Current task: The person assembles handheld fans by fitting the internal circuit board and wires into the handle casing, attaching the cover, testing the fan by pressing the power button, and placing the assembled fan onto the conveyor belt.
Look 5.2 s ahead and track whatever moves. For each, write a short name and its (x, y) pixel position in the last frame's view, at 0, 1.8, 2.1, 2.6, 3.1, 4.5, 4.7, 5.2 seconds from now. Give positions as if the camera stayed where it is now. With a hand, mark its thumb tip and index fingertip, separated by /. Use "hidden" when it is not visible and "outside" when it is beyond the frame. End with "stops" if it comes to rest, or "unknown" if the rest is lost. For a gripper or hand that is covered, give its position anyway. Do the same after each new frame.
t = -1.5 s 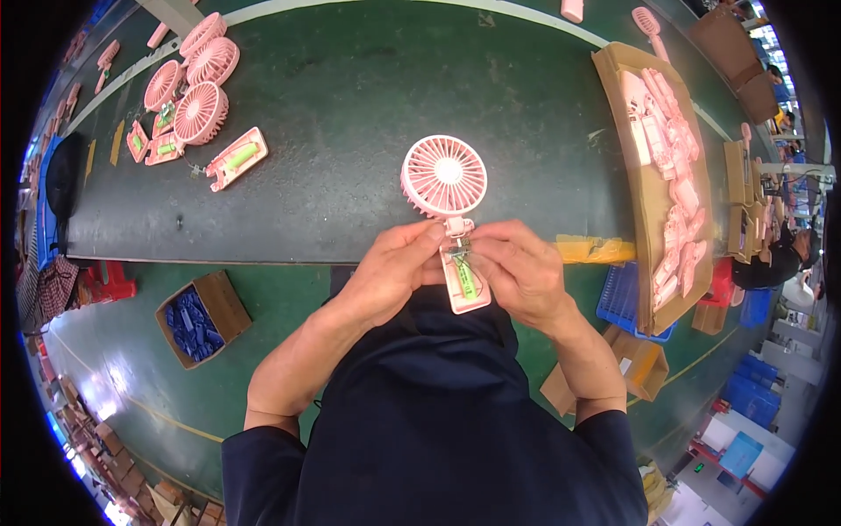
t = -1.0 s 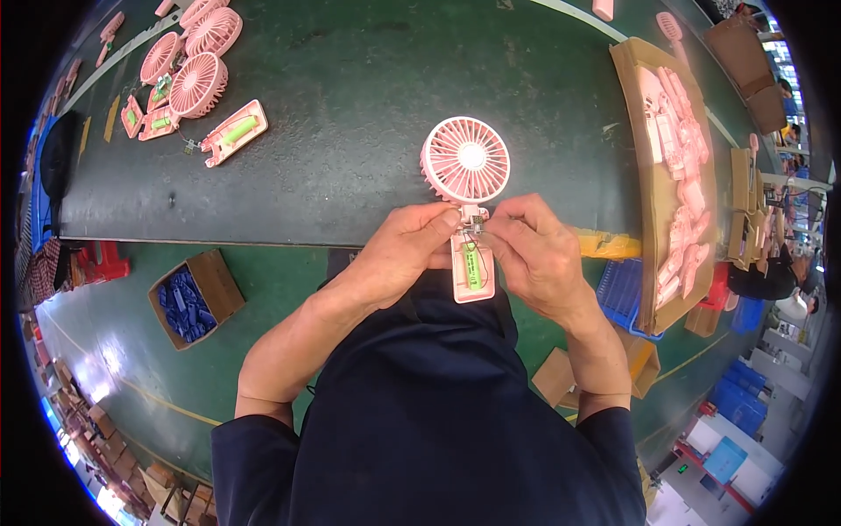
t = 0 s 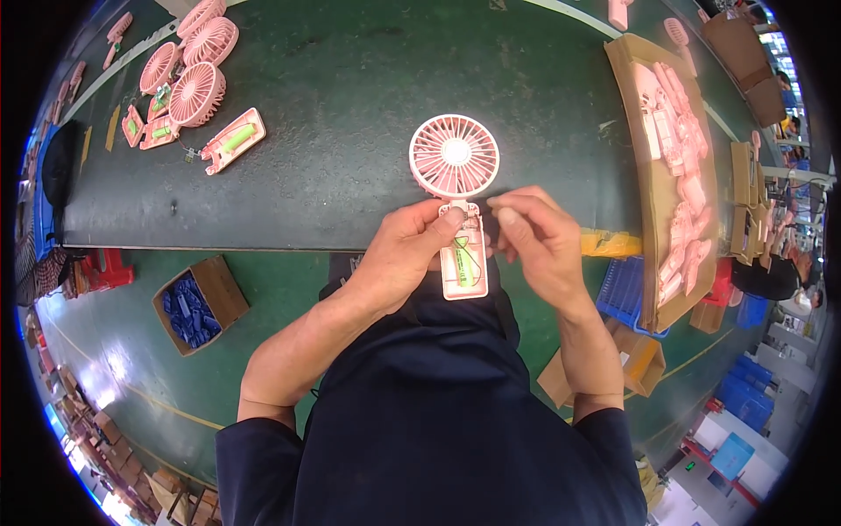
pink handheld fan: (457, 193) (451, 199) (451, 201) (441, 198) (430, 182) (439, 183) (436, 180) (424, 177)
left hand: (459, 209)/(480, 217) (458, 238)/(470, 224) (455, 240)/(468, 220) (443, 234)/(459, 225) (442, 209)/(460, 196) (451, 211)/(468, 201) (450, 207)/(469, 197) (430, 197)/(448, 192)
right hand: (497, 219)/(487, 209) (475, 247)/(475, 217) (472, 253)/(474, 217) (458, 243)/(458, 213) (462, 243)/(479, 199) (483, 248)/(477, 236) (485, 254)/(475, 232) (520, 226)/(520, 216)

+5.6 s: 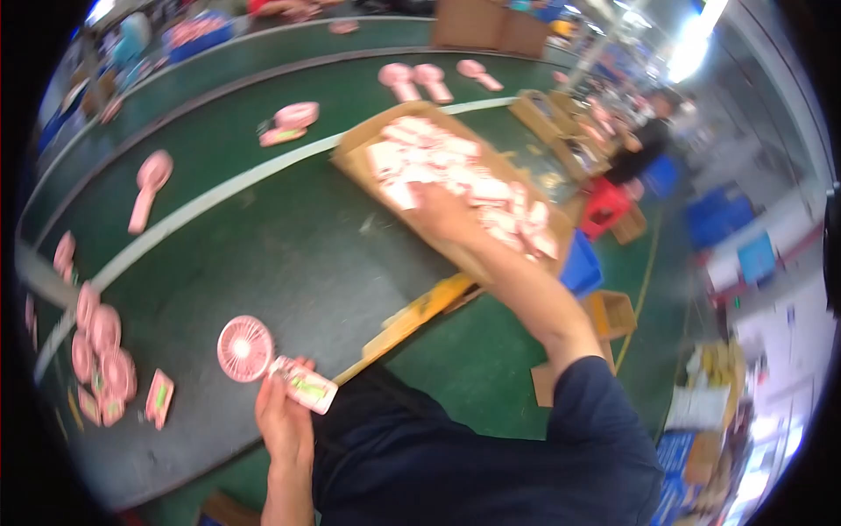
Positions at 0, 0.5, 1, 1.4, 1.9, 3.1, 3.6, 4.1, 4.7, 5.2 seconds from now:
pink handheld fan: (268, 363) (261, 362) (261, 360) (259, 357) (264, 353) (278, 349) (306, 336) (315, 331) stops
pink handle cover: hidden (374, 192) (319, 308) (318, 309) (321, 308) (326, 309) (367, 295) (356, 338) stops
left hand: (273, 374)/(283, 359) (267, 371)/(279, 359) (271, 374)/(284, 360) (265, 367)/(277, 353) (268, 363)/(281, 348) (282, 358)/(292, 343) (278, 352)/(310, 331) (276, 354)/(311, 329) (278, 352)/(314, 327) (297, 353)/(318, 334)
right hand: (411, 208)/(414, 187) (386, 220)/(390, 182) (333, 325)/(326, 294) (327, 334)/(323, 298) (329, 335)/(324, 299) (331, 331)/(328, 299) (353, 315)/(353, 288) (340, 362)/(327, 334) (335, 360)/(320, 335) (337, 366)/(320, 340)

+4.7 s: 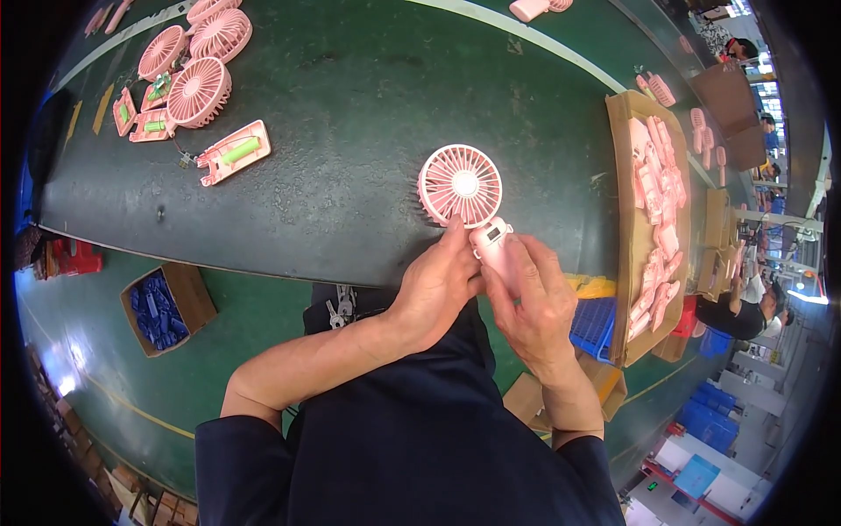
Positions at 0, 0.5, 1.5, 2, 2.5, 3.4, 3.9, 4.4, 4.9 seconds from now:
pink handheld fan: (474, 213) (470, 215) (453, 244) (450, 224) (519, 70) (595, 34) stops
pink handle cover: (498, 255) (493, 255) (468, 298) (472, 281) (527, 95) (596, 51) stops
pink handheld fan: hidden hidden hidden hidden hidden outside outside hidden (712, 295)
pink handheld fan: hidden hidden outside outside outside outside outside (262, 125) (262, 125)
left hand: (452, 216)/(501, 222) (468, 232)/(496, 230) (474, 273)/(491, 265) (459, 244)/(495, 232) (417, 233)/(426, 214) (276, 18)/outside outside (233, 55)/(240, 38) (452, 292)/(452, 264)
right hand: (493, 269)/(512, 238) (486, 274)/(506, 242) (485, 284)/(479, 292) (519, 283)/(457, 290) (545, 81)/(536, 105) outside outside (581, 52)/(579, 42) (594, 248)/(578, 152)

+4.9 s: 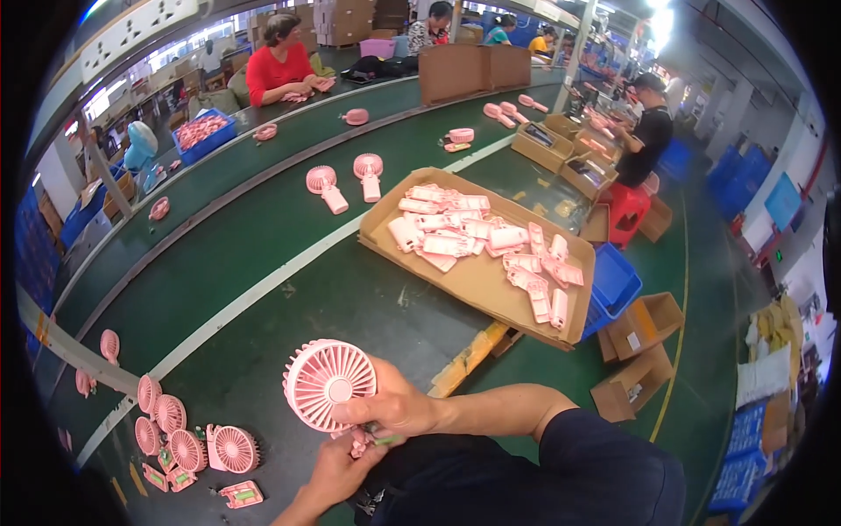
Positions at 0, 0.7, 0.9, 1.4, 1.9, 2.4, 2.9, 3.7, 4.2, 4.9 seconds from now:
pink handheld fan: (336, 397) (376, 411) (370, 446) (375, 417) (376, 426) (345, 420) (355, 427) (376, 426) (381, 427) (350, 429)
left hand: (383, 452)/(371, 438) (350, 426)/(359, 416) (356, 422)/(361, 412) (386, 430)/(395, 430) (385, 438)/(399, 437) (356, 429)/(376, 420) (362, 432)/(383, 427) (383, 435)/(400, 433) (394, 440)/(401, 439) (373, 438)/(388, 426)
right hand: (334, 406)/(310, 362) (380, 422)/(360, 390) (374, 472)/(359, 420) (369, 414)/(368, 396) (367, 427)/(364, 400) (364, 403)/(354, 383) (414, 430)/(389, 434) (429, 444)/(409, 447) (430, 438)/(419, 435) (404, 433)/(392, 429)

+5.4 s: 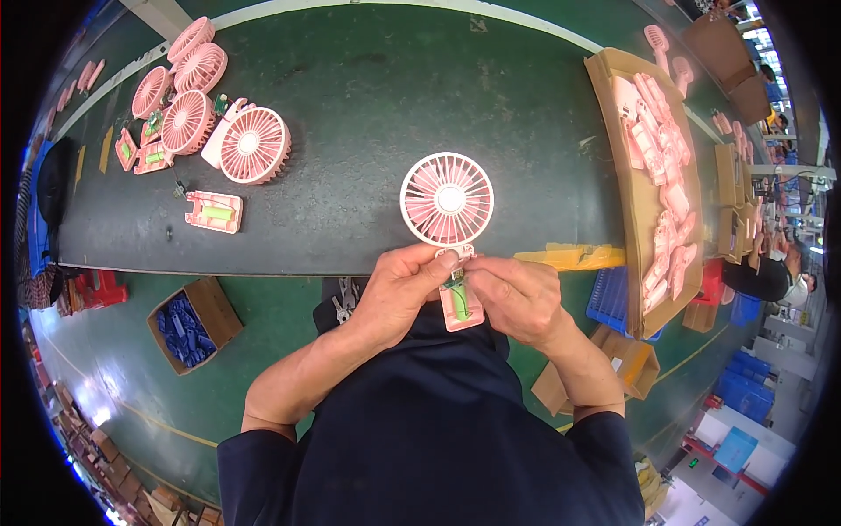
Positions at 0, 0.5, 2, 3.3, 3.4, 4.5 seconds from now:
pink handheld fan: (451, 230) (455, 239) (453, 236) (435, 217) (435, 219) (434, 226)
left hand: (446, 252)/(473, 254) (445, 253)/(471, 257) (451, 251)/(472, 257) (442, 239)/(464, 234) (442, 239)/(464, 233) (440, 247)/(461, 244)
right hand: (474, 286)/(475, 273) (483, 275)/(478, 262) (475, 279)/(473, 266) (467, 264)/(476, 254) (471, 262)/(478, 253) (485, 295)/(477, 283)

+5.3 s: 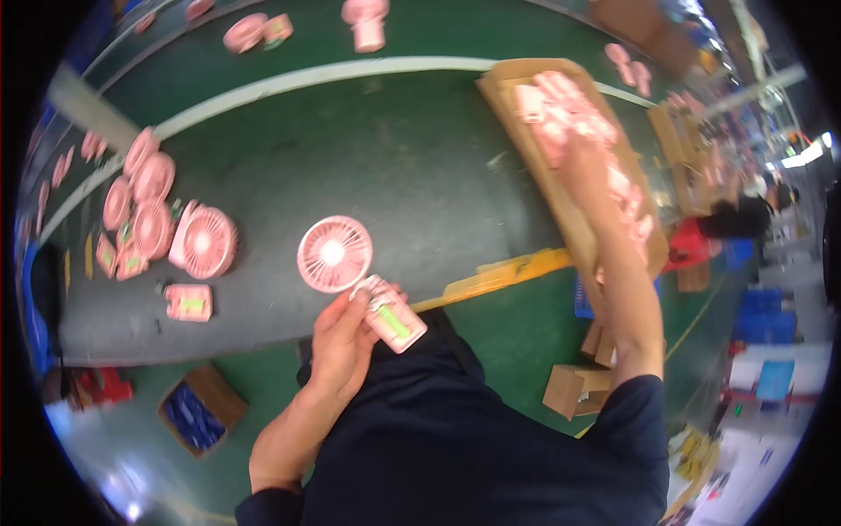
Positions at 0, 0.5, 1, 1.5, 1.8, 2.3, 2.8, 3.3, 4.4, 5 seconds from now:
pink handheld fan: (356, 277) (357, 280) (359, 270) (368, 265) (371, 268) (370, 271) (372, 274) (371, 273) (374, 269) (377, 266)
pink handle cover: hidden (461, 246) (424, 218) (424, 220) (418, 227) (407, 230) (407, 230) (407, 230) (393, 294) (393, 296)
left hand: (361, 291)/(382, 283) (360, 291)/(384, 284) (340, 282)/(385, 267) (370, 287)/(396, 265) (380, 292)/(398, 268) (388, 299)/(399, 270) (399, 302)/(404, 275) (398, 304)/(401, 275) (405, 325)/(402, 266) (404, 320)/(401, 264)
right hand: (573, 154)/(569, 134) (453, 227)/(468, 223) (437, 242)/(435, 211) (434, 233)/(438, 205) (435, 242)/(439, 216) (404, 291)/(398, 274) (400, 290)/(394, 270) (417, 270)/(417, 246) (420, 312)/(418, 279) (421, 310)/(415, 281)

